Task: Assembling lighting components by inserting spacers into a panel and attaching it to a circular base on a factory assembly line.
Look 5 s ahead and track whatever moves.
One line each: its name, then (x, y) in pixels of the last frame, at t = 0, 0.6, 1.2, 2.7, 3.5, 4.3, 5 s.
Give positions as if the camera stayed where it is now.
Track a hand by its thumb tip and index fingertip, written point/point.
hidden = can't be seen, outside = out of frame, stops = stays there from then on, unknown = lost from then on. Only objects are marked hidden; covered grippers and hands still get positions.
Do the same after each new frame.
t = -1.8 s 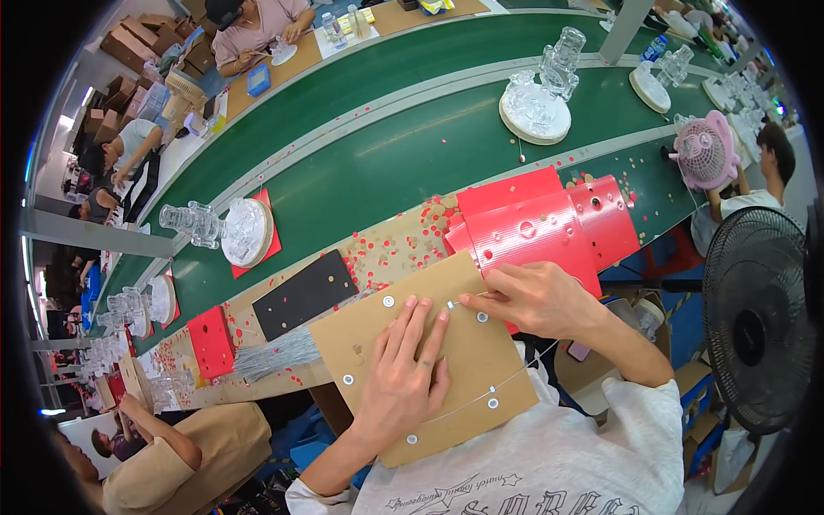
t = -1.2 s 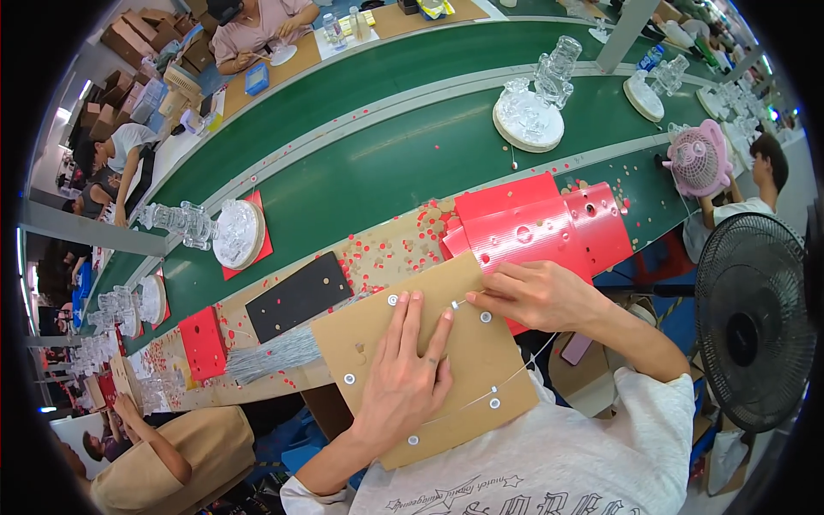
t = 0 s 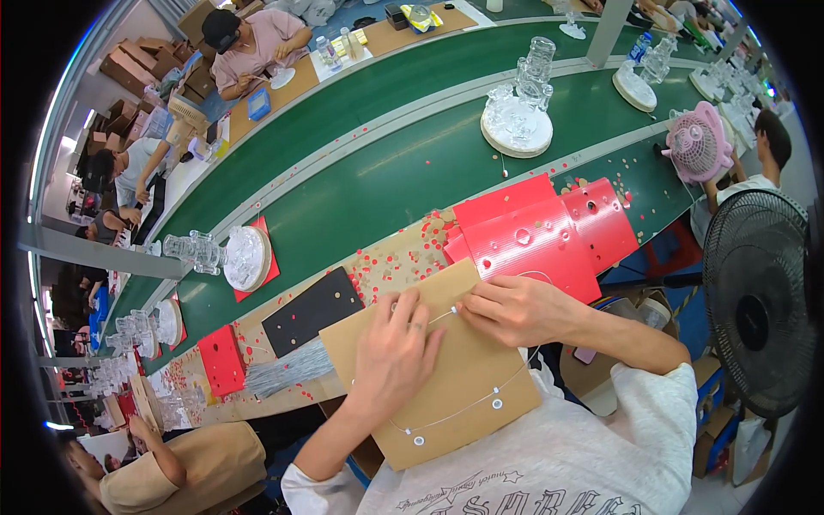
brown and red cardboard panel: (431, 364) (441, 359) (446, 357) (456, 355) (464, 348) (469, 345) (453, 328)
thin silver tie wire: (520, 370) (488, 392) (525, 358) (538, 354) (541, 349) (542, 349) (525, 322)
left hand: (431, 334)/(424, 312) (381, 339)/(373, 342) (376, 333)/(354, 300) (394, 344)/(356, 302) (400, 343)/(366, 299) (405, 334)/(359, 291) (373, 331)/(375, 335)
right hand: (488, 319)/(474, 304) (453, 340)/(445, 323) (428, 331)/(402, 331) (453, 337)/(430, 322) (450, 336)/(428, 326) (456, 328)/(428, 318) (518, 329)/(520, 294)

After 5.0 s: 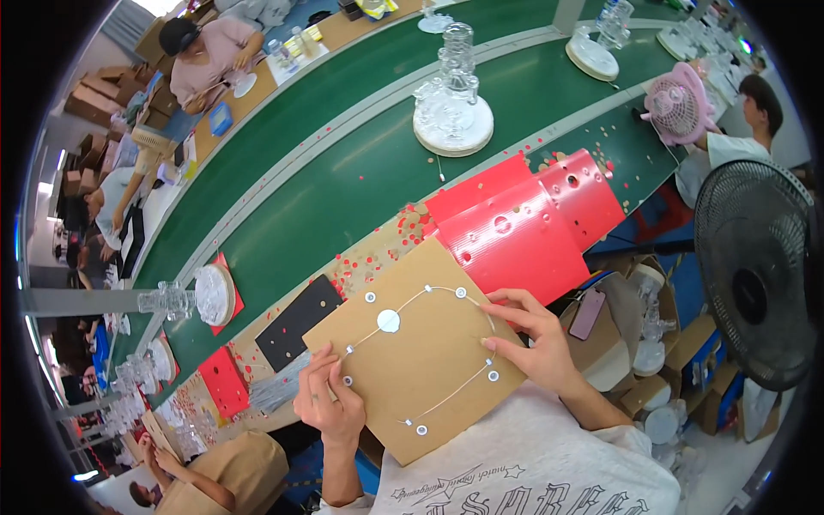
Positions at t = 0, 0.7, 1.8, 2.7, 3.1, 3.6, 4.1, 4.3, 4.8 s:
brown and red cardboard panel: (415, 351) (413, 347) (413, 381) (418, 382) (419, 384) (421, 379) (432, 380) (433, 380) (442, 365)
thin silver tie wire: (493, 337) (472, 321) (442, 428) (455, 423) (456, 423) (459, 421) (466, 421) (467, 418) (473, 412)
left hand: (334, 361)/(336, 365) (333, 365)/(337, 361) (356, 363)/(349, 364) (361, 360)/(353, 362) (366, 362)/(356, 366) (376, 374)/(369, 374) (399, 366)/(390, 362) (394, 366)/(387, 359) (382, 360)/(392, 332)
right hand: (488, 344)/(486, 306) (484, 357)/(473, 323) (404, 347)/(374, 320) (390, 344)/(382, 347) (387, 345)/(382, 347) (381, 350)/(384, 343) (380, 339)/(382, 336) (386, 338)/(386, 334) (407, 344)/(409, 329)

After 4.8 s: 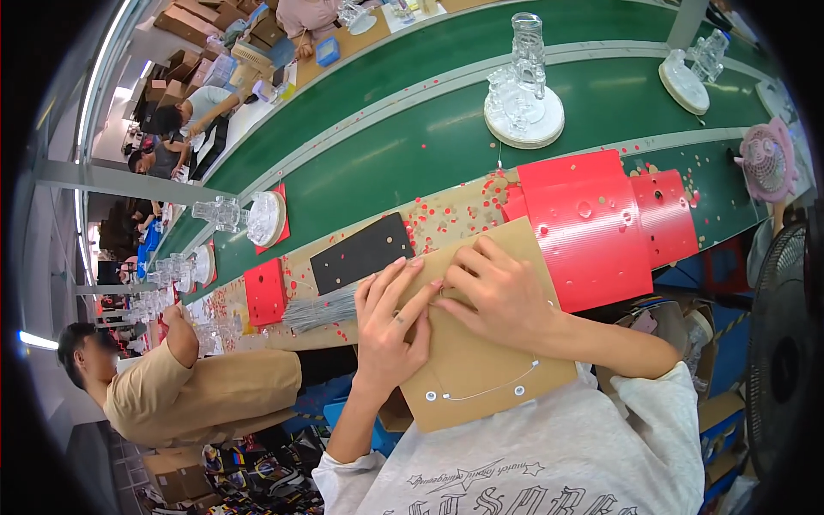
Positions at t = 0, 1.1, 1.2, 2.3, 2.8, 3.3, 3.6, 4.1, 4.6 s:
brown and red cardboard panel: (476, 331) (468, 315) (469, 312) (426, 152) (397, 163) stops
thin silver tie wire: (489, 390) (489, 373) (491, 371) hidden hidden hidden hidden hidden hidden
clear lamp with round white base: hidden hidden hidden (437, 130) (379, 146) stops
clear lamp with round white base: (524, 98) (524, 98) (524, 98) (524, 98) (524, 98) (434, 138) (393, 299) (421, 322) (466, 281)
left hand: (419, 309)/(438, 282) (417, 299)/(424, 272) (415, 297)/(420, 268) (374, 309)/(379, 301) (353, 289)/(357, 282) (408, 247)/(459, 235) (363, 325)/(369, 298) (339, 352)/(351, 324) (365, 341)/(372, 306)
right hand: (450, 299)/(457, 284) (513, 225)/(511, 203) (530, 228)/(527, 205) (419, 132)/(419, 129) (492, 48)/(491, 24) (466, 162)/(421, 137) (519, 271)/(486, 248) (493, 299)/(476, 276) (464, 380)/(438, 334)

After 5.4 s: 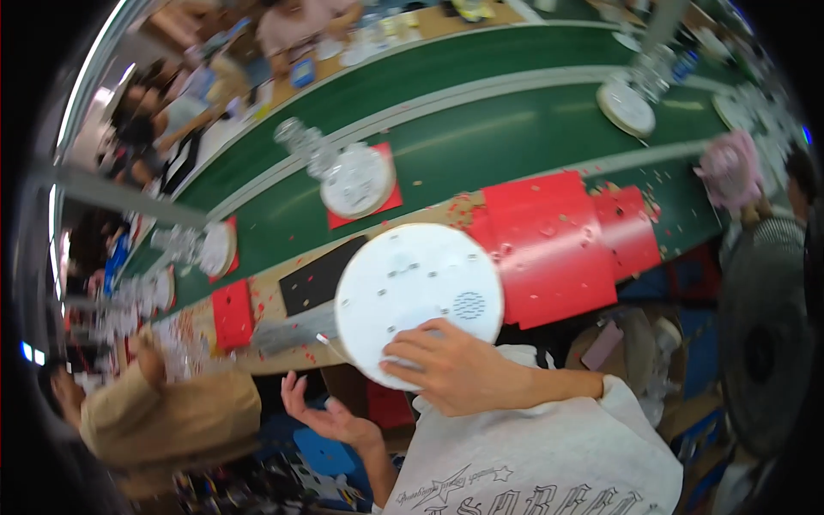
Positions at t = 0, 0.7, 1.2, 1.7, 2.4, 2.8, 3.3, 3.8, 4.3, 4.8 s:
clear lamp with round white base: (418, 306) (394, 298) (416, 299) (427, 297) (431, 291) (435, 295) hidden hidden hidden hidden
brown and red cardboard panel: (626, 233) (626, 233) (629, 230) (707, 181) (434, 295) (433, 303) (440, 300) (451, 301) (458, 313) (439, 332)
left hand: (331, 397)/(300, 381) (338, 353)/(344, 338) (352, 359)/(368, 367) (365, 358)/(383, 374) (373, 368)/(384, 349) (379, 377)/(386, 363) (360, 380)/(371, 357) (389, 313)/(358, 263) (399, 317)/(383, 274) (395, 303)/(377, 290)
right hand: (426, 391)/(390, 364) (589, 262)/(612, 233) (600, 256)/(614, 233) (714, 243)/(714, 235) (518, 281)/(518, 238) (507, 293)/(515, 245) (507, 295)/(510, 248) (507, 305)/(514, 256) (485, 296)/(485, 245) (507, 295)/(527, 251)

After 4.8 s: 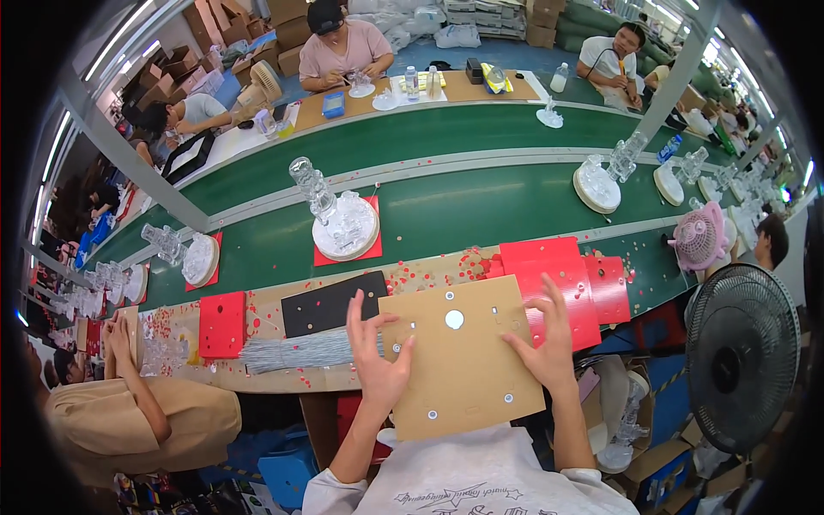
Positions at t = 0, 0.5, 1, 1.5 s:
brown and red cardboard panel: (461, 357) (462, 353) (462, 340) (462, 335)
left hand: (406, 335)/(393, 321) (450, 415)/(452, 362) (442, 399)/(435, 391) (438, 389)/(439, 371)
right hand: (504, 336)/(525, 301) (500, 399)/(514, 351) (506, 377)/(512, 374) (473, 439)/(488, 440)

